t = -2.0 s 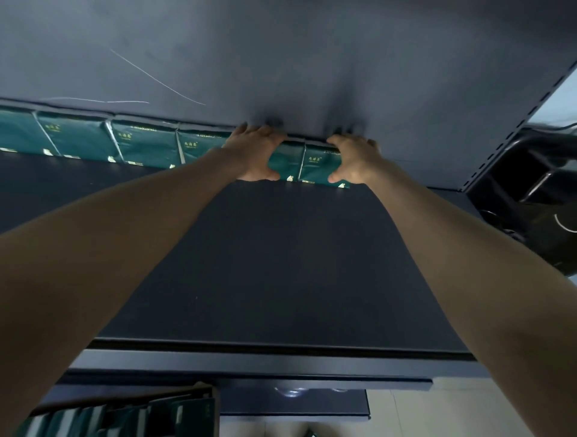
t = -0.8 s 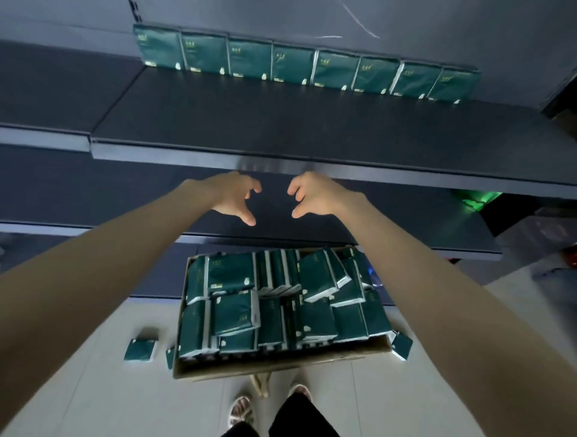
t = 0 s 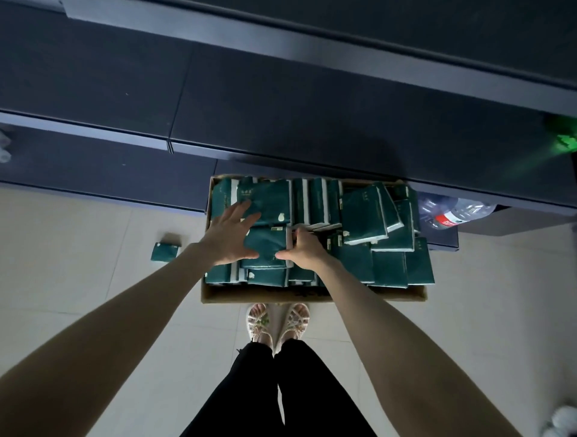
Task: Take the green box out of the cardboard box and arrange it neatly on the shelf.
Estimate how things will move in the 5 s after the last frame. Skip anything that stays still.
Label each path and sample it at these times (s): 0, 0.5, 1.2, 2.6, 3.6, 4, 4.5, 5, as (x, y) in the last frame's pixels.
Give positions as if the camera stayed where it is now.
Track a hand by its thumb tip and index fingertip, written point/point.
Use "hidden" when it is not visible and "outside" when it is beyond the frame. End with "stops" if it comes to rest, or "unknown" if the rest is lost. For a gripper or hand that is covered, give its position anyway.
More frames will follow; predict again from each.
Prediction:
green packet with gold lettering: (267, 247) (339, 241) outside outside stops
left hand: (259, 252)/(258, 208) (316, 240)/(311, 194) outside outside outside outside (389, 204)/(370, 126) (262, 228)/(255, 181)
right hand: (277, 256)/(294, 237) (349, 226)/(343, 215) outside outside outside outside (457, 177)/(443, 126) (313, 214)/(308, 184)

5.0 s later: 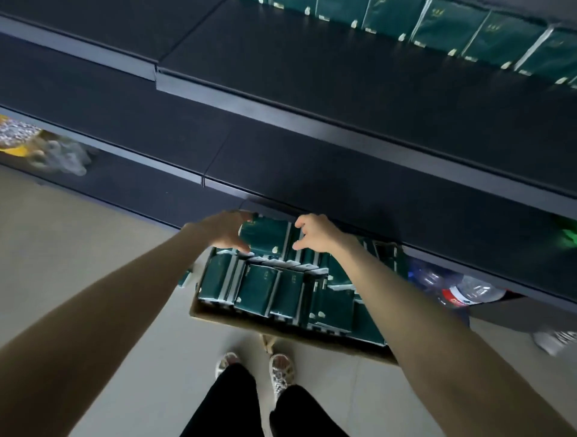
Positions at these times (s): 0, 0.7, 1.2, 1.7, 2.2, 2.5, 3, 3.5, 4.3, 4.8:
green packet with gold lettering: (265, 235) (263, 239) (301, 247) (485, 276) outside outside outside outside outside outside
left hand: (250, 250)/(255, 213) (248, 245)/(251, 213) (291, 240)/(307, 210) (474, 292)/(477, 263) outside outside outside outside outside outside
right hand: (294, 247)/(298, 224) (265, 242)/(274, 251) (311, 247)/(318, 233) (514, 316)/(521, 283) outside outside outside outside outside outside

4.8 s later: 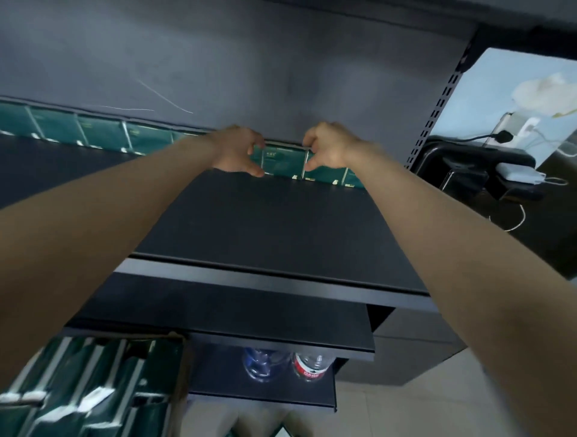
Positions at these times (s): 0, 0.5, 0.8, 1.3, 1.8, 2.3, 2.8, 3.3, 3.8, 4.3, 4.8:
left hand: (264, 175)/(261, 146) outside outside outside outside outside outside outside outside outside outside
right hand: (304, 169)/(304, 145) (38, 277)/(56, 238) outside outside outside outside outside outside outside outside outside

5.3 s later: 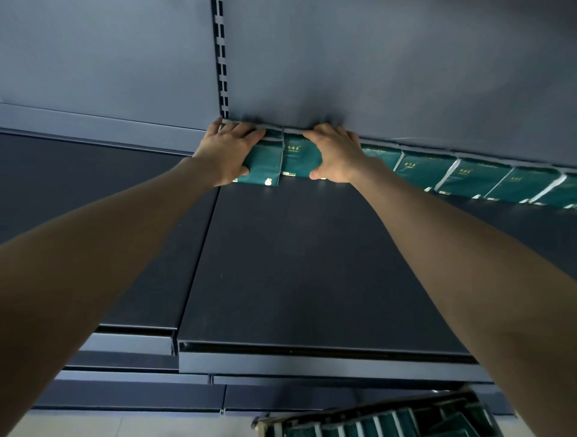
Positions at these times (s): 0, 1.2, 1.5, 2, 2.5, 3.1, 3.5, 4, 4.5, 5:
green packet with gold lettering: outside outside outside outside outside outside (356, 229) (317, 166) (309, 167) (309, 167)
left hand: (247, 169)/(262, 122) outside/(378, 410) outside outside outside outside (309, 242)/(290, 189) (267, 172)/(268, 121) (265, 167)/(267, 125) (265, 168)/(268, 127)
right hand: (312, 173)/(304, 128) outside/(424, 423) outside outside outside outside/(423, 418) (360, 236)/(361, 208) (317, 162)/(318, 134) (309, 161)/(312, 135) (310, 167)/(309, 132)

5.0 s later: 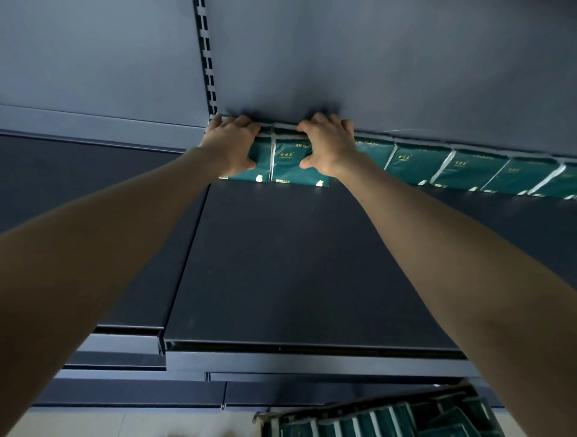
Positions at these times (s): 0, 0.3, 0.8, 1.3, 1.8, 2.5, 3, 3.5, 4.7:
green packet with gold lettering: outside outside outside outside outside outside outside (444, 328) (358, 168)
left hand: (255, 164)/(257, 122) (271, 167)/(273, 115) (365, 355)/(360, 264) outside outside outside outside (411, 358)/(396, 317) (313, 168)/(322, 127)
right hand: (301, 161)/(300, 125) (319, 162)/(318, 123) (434, 339)/(410, 275) outside outside outside outside (454, 341)/(452, 311) (360, 167)/(363, 129)

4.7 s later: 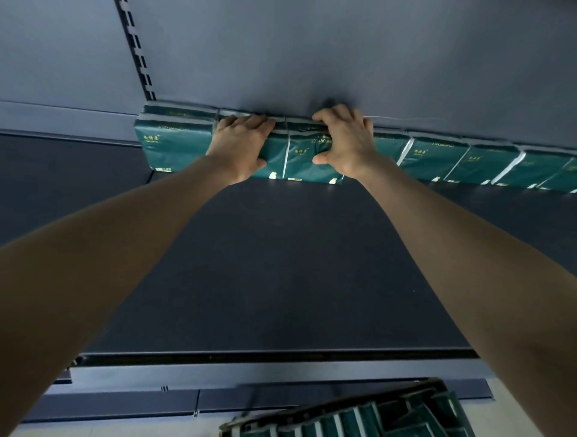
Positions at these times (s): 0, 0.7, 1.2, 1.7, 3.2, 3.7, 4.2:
green packet with gold lettering: outside outside outside outside outside outside (476, 348)
left hand: (264, 158)/(272, 114) (282, 161)/(287, 110) (396, 377)/(377, 287) outside outside outside (439, 365)/(429, 335)
right hand: (313, 157)/(315, 115) (340, 162)/(336, 122) (469, 350)/(442, 288) outside outside outside (478, 341)/(483, 317)

